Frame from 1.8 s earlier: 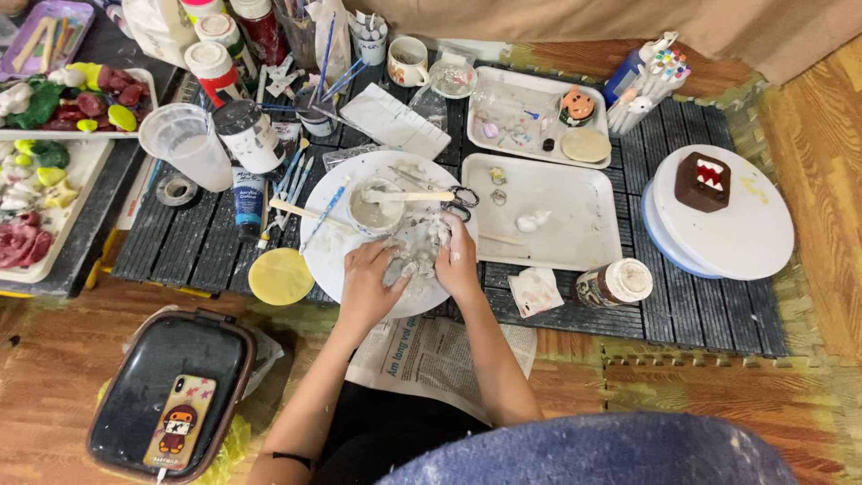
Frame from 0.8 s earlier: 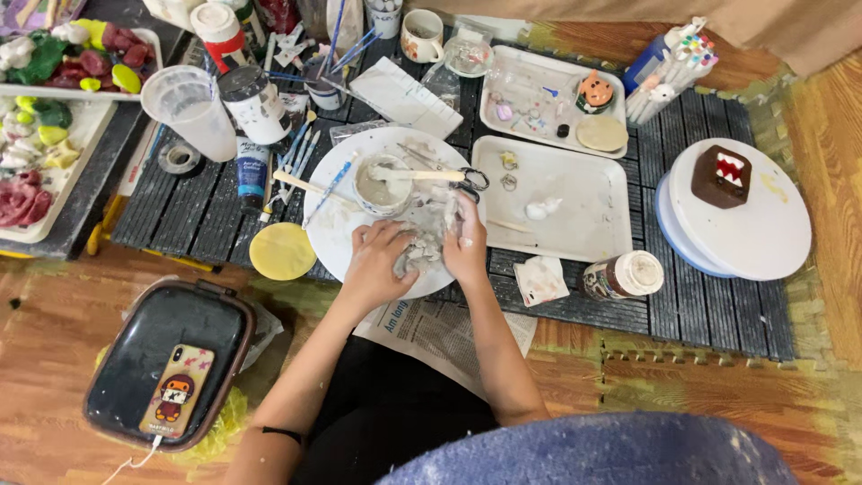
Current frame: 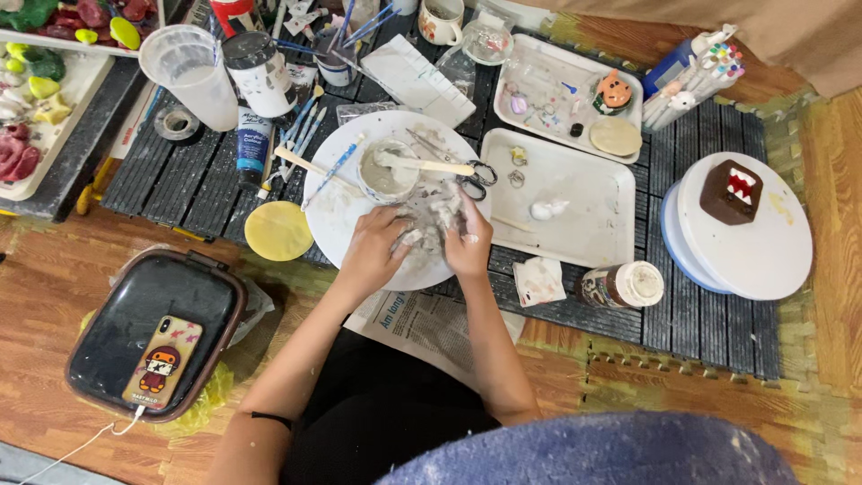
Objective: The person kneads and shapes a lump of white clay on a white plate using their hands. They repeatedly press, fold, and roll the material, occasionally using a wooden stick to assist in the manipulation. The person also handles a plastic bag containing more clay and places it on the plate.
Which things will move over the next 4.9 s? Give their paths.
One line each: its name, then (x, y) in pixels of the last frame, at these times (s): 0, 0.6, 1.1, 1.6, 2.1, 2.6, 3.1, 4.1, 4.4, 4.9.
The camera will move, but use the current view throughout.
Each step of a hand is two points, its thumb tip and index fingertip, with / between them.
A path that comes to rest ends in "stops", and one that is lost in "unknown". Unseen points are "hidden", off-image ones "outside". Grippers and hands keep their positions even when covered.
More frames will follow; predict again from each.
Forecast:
right hand: (453, 218)/(457, 187) (450, 216)/(460, 189) (439, 230)/(448, 201) (421, 238)/(420, 214) (425, 244)/(426, 216) (429, 236)/(427, 213) (440, 234)/(443, 208) (439, 258)/(446, 226) (440, 255)/(451, 214) (438, 253)/(445, 220)

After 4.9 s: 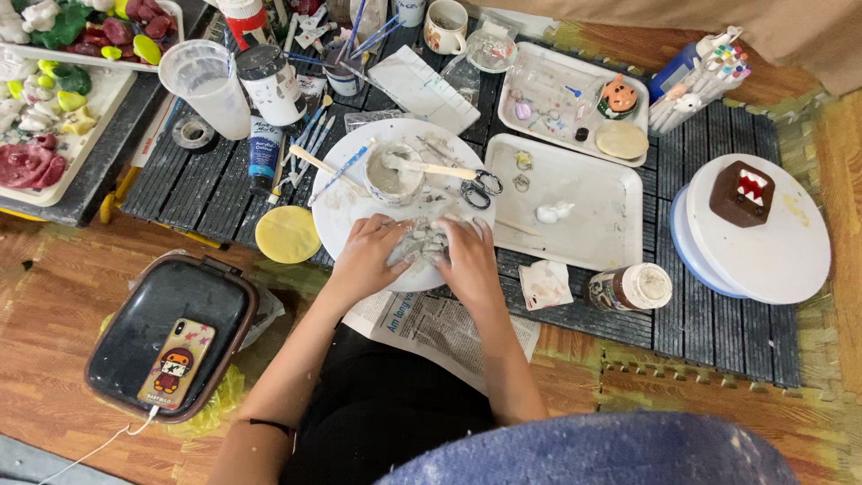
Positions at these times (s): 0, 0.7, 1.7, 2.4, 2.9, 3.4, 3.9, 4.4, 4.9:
lump of white-grey clay: (423, 242) (413, 244) (407, 249) (407, 251) (404, 249) (416, 251) (441, 241) (432, 250) (429, 251)
left hand: (408, 263)/(411, 223) (401, 253)/(389, 214) (387, 247)/(383, 214) (376, 238)/(367, 210) (381, 245)/(368, 219) (382, 246)/(369, 218) (379, 244)/(366, 215) (396, 259)/(388, 235) (413, 265)/(416, 246)
right hand: (433, 257)/(439, 224) (440, 260)/(433, 233) (423, 265)/(425, 226) (415, 271)/(428, 237) (422, 272)/(429, 237) (435, 276)/(428, 231) (449, 248)/(454, 222) (457, 260)/(442, 232) (451, 259)/(438, 230)

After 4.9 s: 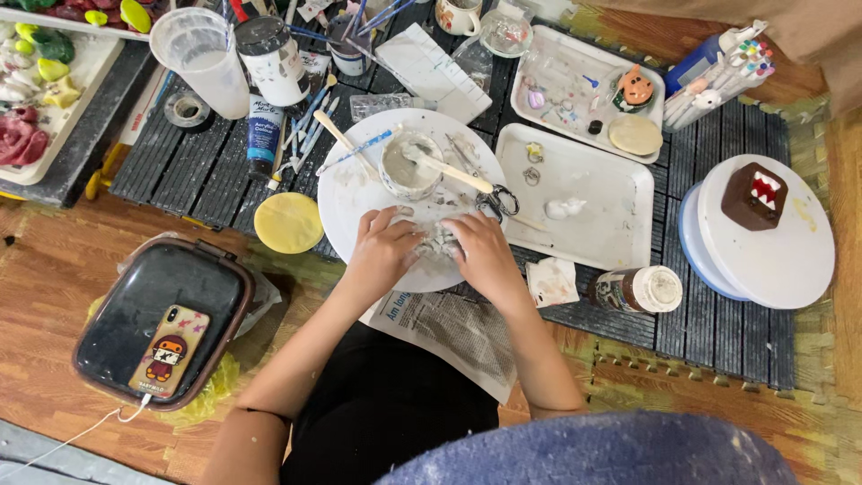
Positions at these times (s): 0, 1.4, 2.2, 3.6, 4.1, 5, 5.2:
left hand: (418, 256)/(422, 236) (378, 260)/(389, 229) (392, 254)/(398, 230) (412, 265)/(403, 230) (410, 260)/(414, 226) (385, 223)/(372, 182) (358, 29)/outside
right hand: (457, 251)/(445, 221) (461, 259)/(463, 218) (466, 263)/(470, 231) (458, 260)/(459, 221) (459, 251)/(450, 214) (540, 245)/(553, 209) (596, 243)/(610, 215)

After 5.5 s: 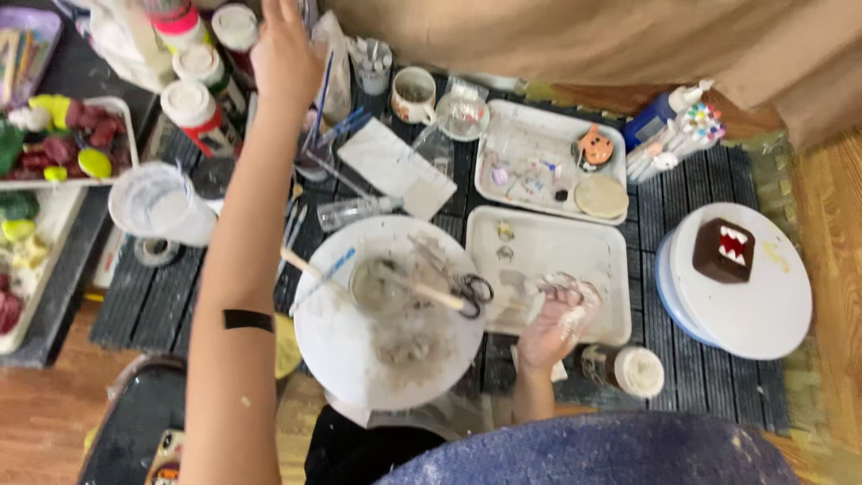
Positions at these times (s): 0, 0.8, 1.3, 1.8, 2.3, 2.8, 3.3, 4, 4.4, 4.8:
plastic bag of clay: (331, 67) (350, 71) (333, 108) (291, 196) (330, 380) (304, 338) (307, 345) (310, 364) (317, 395) (330, 380)
left hand: (321, 48)/outside outside unknown
right hand: (575, 311)/(579, 286) (552, 274)/(551, 260) (556, 274)/(554, 266) (533, 325)/(532, 301) (400, 409)/(401, 337) (353, 432)/(352, 368) (333, 472)/(325, 430) outside (440, 467)/outside (340, 422)/(324, 383)

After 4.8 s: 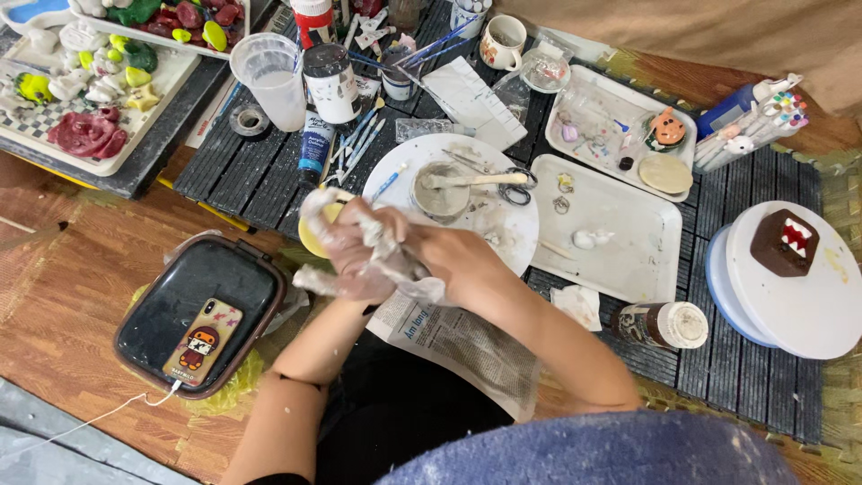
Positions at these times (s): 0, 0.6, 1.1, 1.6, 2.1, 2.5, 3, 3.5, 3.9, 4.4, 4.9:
lump of white-grey clay: (488, 233) (488, 233) (488, 233) (488, 233) (488, 233) (488, 233) (488, 233) (488, 233) (508, 246) (502, 238) (488, 230)
plastic bag of clay: (399, 263) (412, 235) (399, 239) (390, 226) (378, 224) (407, 233) (405, 233) (415, 237) stops
left hand: (324, 268)/(334, 198) (345, 227)/(375, 192) (416, 288)/(359, 206) (394, 271)/(343, 210) (394, 278)/(346, 217) (405, 284)/(361, 210) (399, 228)/(371, 195) (381, 219)/(372, 208) (356, 220)/(381, 209) (374, 227)/(358, 210) (363, 224)/(361, 206)
right hand: (414, 283)/(406, 248) (412, 259)/(417, 239) (410, 244)/(407, 196) (398, 248)/(392, 193) (396, 234)/(386, 209) (409, 223)/(403, 213) (393, 259)/(394, 238) (402, 272)/(408, 229) (522, 232)/(504, 245) (507, 238)/(518, 212) (472, 263)/(485, 219)

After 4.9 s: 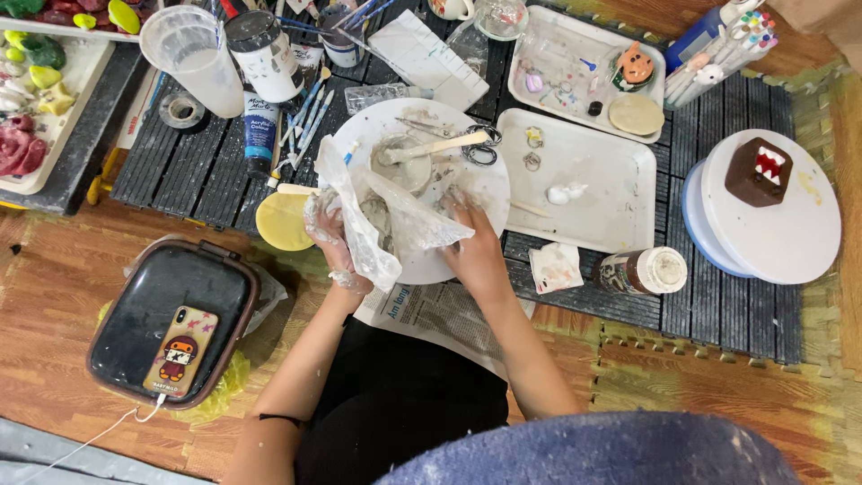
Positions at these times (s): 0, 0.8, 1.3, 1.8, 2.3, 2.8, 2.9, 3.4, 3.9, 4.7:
lump of white-grey clay: (455, 205) (449, 195) (450, 196) (493, 199) (481, 211) (480, 216) (481, 216) (483, 205) (479, 211) (467, 215)
left hand: (321, 217)/(317, 197) (356, 218)/(315, 190) (326, 209)/(323, 192) (343, 222)/(312, 199) (357, 238)/(312, 199) (353, 222)/(321, 196) (362, 228)/(323, 199) (354, 223)/(323, 197) (334, 216)/(322, 198) (311, 219)/(322, 193)
right hand: (441, 244)/(447, 197) (442, 217)/(444, 185) (439, 212)/(439, 188) (496, 201)/(501, 185) (489, 207)/(482, 199) (488, 212)/(482, 209) (488, 208)/(480, 207) (493, 205)/(490, 191) (483, 209)/(477, 207) (467, 240)/(463, 209)

